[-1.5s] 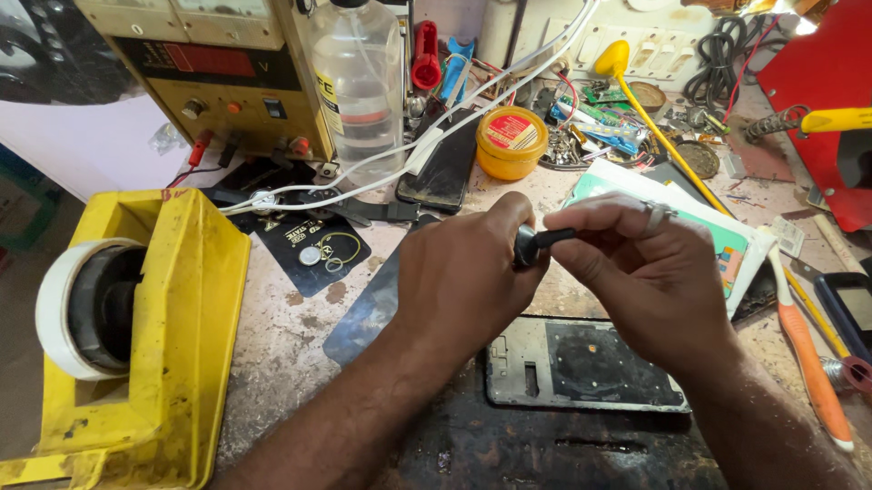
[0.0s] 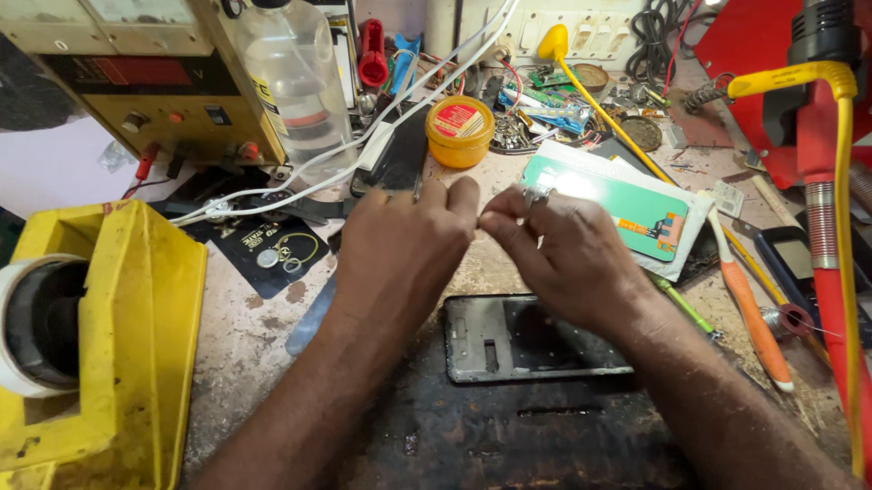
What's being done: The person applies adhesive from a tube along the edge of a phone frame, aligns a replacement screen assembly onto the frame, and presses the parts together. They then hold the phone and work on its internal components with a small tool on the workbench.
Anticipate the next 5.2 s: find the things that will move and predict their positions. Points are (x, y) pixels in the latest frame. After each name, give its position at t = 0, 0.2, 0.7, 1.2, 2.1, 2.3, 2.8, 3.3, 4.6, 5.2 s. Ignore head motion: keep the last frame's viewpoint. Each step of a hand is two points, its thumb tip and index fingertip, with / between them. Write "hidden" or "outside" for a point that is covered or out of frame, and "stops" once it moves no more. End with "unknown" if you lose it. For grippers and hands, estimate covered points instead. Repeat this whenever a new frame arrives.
green-backed replacement screen: (606, 204) (589, 195) (577, 192) (520, 181) (572, 138) (715, 103) (723, 117) (755, 93) (703, 76) (665, 88)
black and grey phone frame: (542, 338) (542, 338) (542, 338) (542, 338) (542, 338) (542, 338) (556, 338) (513, 232) (457, 179) (436, 168)
left hand: (455, 219)/(445, 203) (453, 248)/(421, 182) (493, 219)/(462, 159) (461, 170)/(447, 123) (513, 204)/(453, 102) (566, 373)/(554, 212) (540, 407)/(533, 232) (534, 277)/(441, 178) (335, 145)/(455, 122) (368, 144)/(443, 111)
right hand: (491, 222)/(496, 212) (576, 211)/(594, 153) (579, 244)/(599, 152) (583, 182)/(545, 143) (644, 124)/(563, 141) (746, 120)/(739, 67) (735, 131)/(771, 72) (846, 101)/(728, 39) (803, 86)/(669, 48) (658, 174)/(654, 63)

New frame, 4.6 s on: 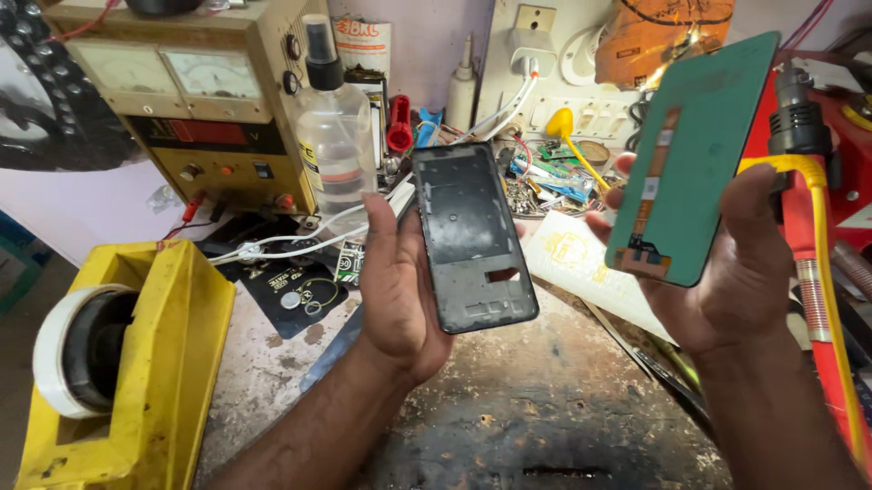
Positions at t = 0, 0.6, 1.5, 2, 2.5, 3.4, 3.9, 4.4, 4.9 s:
black adhesive tube: (354, 261) (354, 261) (354, 261) (354, 261) (354, 261) (354, 261) (421, 298) (494, 337) (490, 341)
green-backed replacement screen: (692, 161) (659, 169) (704, 157) (675, 181) (659, 189) (607, 268) stops
black and grey phone frame: (473, 237) (453, 225) (439, 215) (444, 232) (445, 241) (381, 212) (390, 213) (460, 267) (442, 262)
left hand: (367, 202)/(473, 186) (394, 202)/(463, 176) (374, 188)/(443, 162) (385, 189)/(457, 195) (383, 192)/(463, 202) (306, 157)/(397, 169) (328, 161)/(417, 177) (426, 220)/(494, 252) (393, 216)/(470, 234)
right hand: (778, 174)/(663, 134) (656, 242)/(650, 147) (734, 244)/(682, 153) (735, 230)/(656, 154) (727, 223)/(644, 161) (621, 257)/(645, 239) (437, 279)/(441, 251) (527, 331)/(520, 332) (522, 343)/(521, 330)

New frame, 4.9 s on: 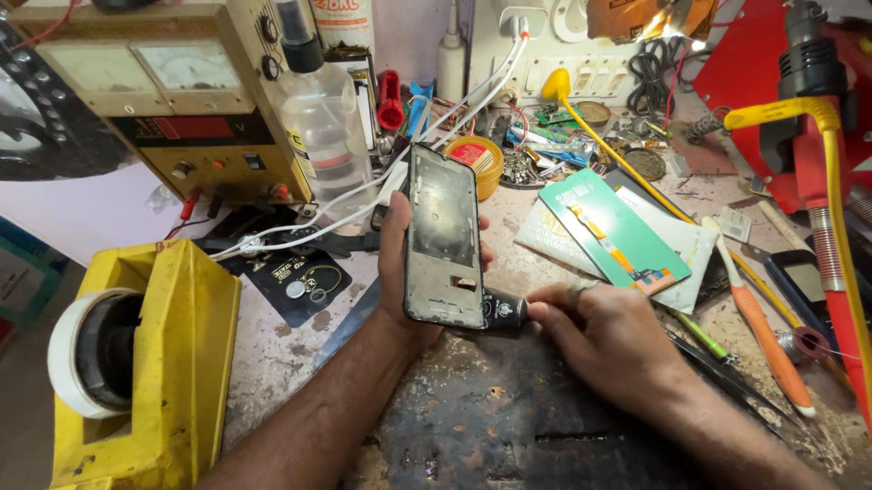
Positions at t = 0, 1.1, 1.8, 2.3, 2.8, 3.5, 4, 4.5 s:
black adhesive tube: (499, 312) (489, 317) (494, 322) (488, 314) (503, 278) (595, 248) (609, 251) (581, 256)
black and grey phone frame: (444, 237) (444, 233) (450, 236) (446, 229) (400, 198) (419, 209) (432, 216) (435, 218)
left hand: (391, 194)/(471, 207) (387, 194)/(463, 201) (394, 195)/(472, 205) (390, 186)/(467, 192) (335, 162)/(415, 158) (366, 171)/(436, 177) (386, 173)/(445, 184) (392, 175)/(451, 189)
right hand: (531, 311)/(529, 299) (534, 331)/(537, 317) (548, 344)/(541, 305) (573, 314)/(583, 294) (516, 307)/(528, 269) (551, 267)/(543, 251) (553, 267)/(549, 266) (535, 276)/(534, 280)

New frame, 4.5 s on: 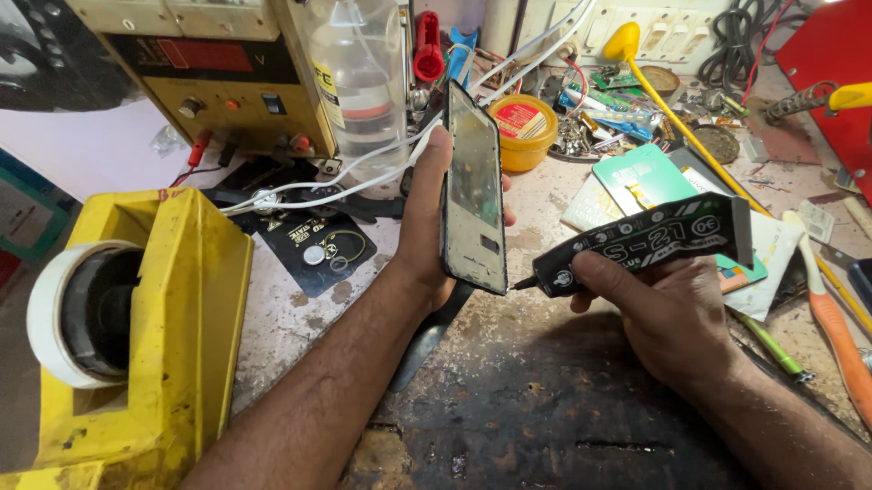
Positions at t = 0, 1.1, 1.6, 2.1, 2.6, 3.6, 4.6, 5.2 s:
black adhesive tube: (640, 246) (640, 243) (639, 244) (641, 242) (641, 247) (643, 243) (656, 216) (650, 220)
black and grey phone frame: (476, 189) (478, 189) (476, 190) (477, 191) (475, 191) (474, 191) (488, 204) (488, 205)
left hand: (433, 135)/(495, 157) (438, 132)/(500, 157) (435, 133)/(500, 159) (438, 132)/(502, 159) (437, 131)/(501, 158) (435, 134)/(499, 160) (457, 137)/(518, 171) (458, 138)/(520, 175)
right hand: (585, 264)/(582, 269) (582, 264)/(571, 266) (580, 263)/(567, 266) (584, 261)/(572, 262) (582, 267)/(569, 267) (586, 263)/(578, 260) (611, 227)/(597, 214) (607, 225)/(595, 209)

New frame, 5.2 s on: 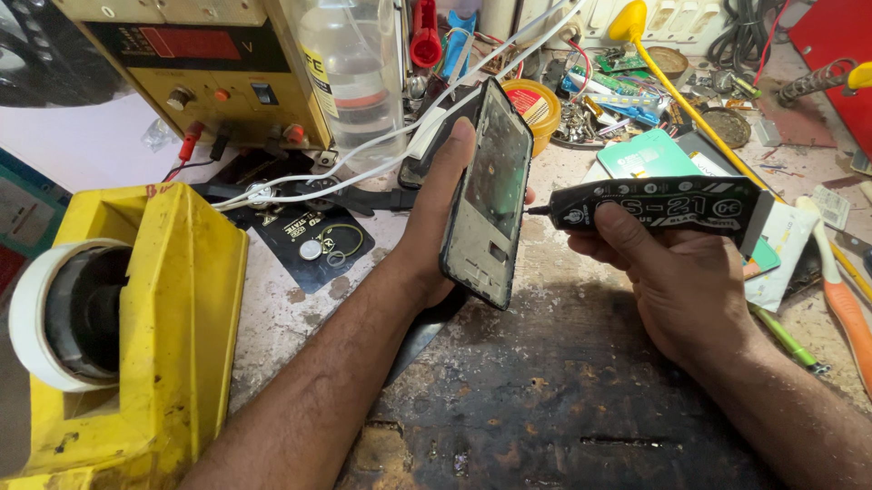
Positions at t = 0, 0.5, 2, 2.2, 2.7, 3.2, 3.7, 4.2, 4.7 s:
black adhesive tube: (657, 207) (655, 209) (657, 211) (657, 209) (657, 211) (657, 213) (655, 214) (674, 195) (669, 199)
right hand: (612, 214)/(599, 197) (609, 215)/(595, 202) (608, 225)/(589, 219) (608, 224)/(591, 219) (608, 226)/(591, 221) (609, 228)/(590, 225) (608, 230)/(589, 228) (627, 204)/(610, 193) (623, 210)/(602, 208)

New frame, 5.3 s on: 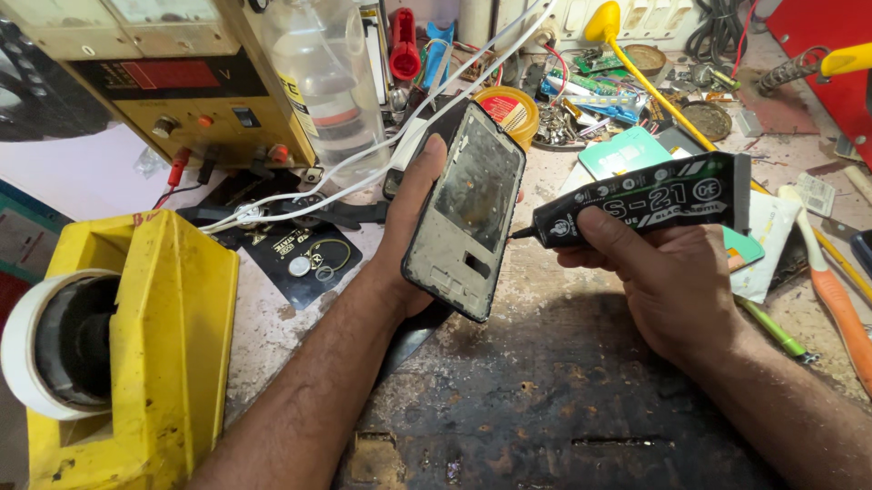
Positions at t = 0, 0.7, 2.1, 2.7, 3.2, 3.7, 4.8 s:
black adhesive tube: (639, 201) (644, 200) (667, 186) (699, 168) (705, 166) (745, 161) (559, 204)
black and grey phone frame: (466, 211) (467, 212) (466, 214) (459, 212) (475, 219) (536, 247) (543, 294)
left hand: (431, 139)/(506, 165) (432, 139)/(506, 168) (432, 139)/(510, 168) (402, 142)/(506, 164) (421, 150)/(510, 174) (486, 177)/(511, 156) (526, 192)/(558, 140)
right hand: (594, 219)/(578, 214) (596, 216)/(581, 211) (620, 195)/(602, 186) (656, 177)/(636, 172) (662, 173)/(640, 171) (692, 161)/(678, 154) (610, 329)/(581, 310)

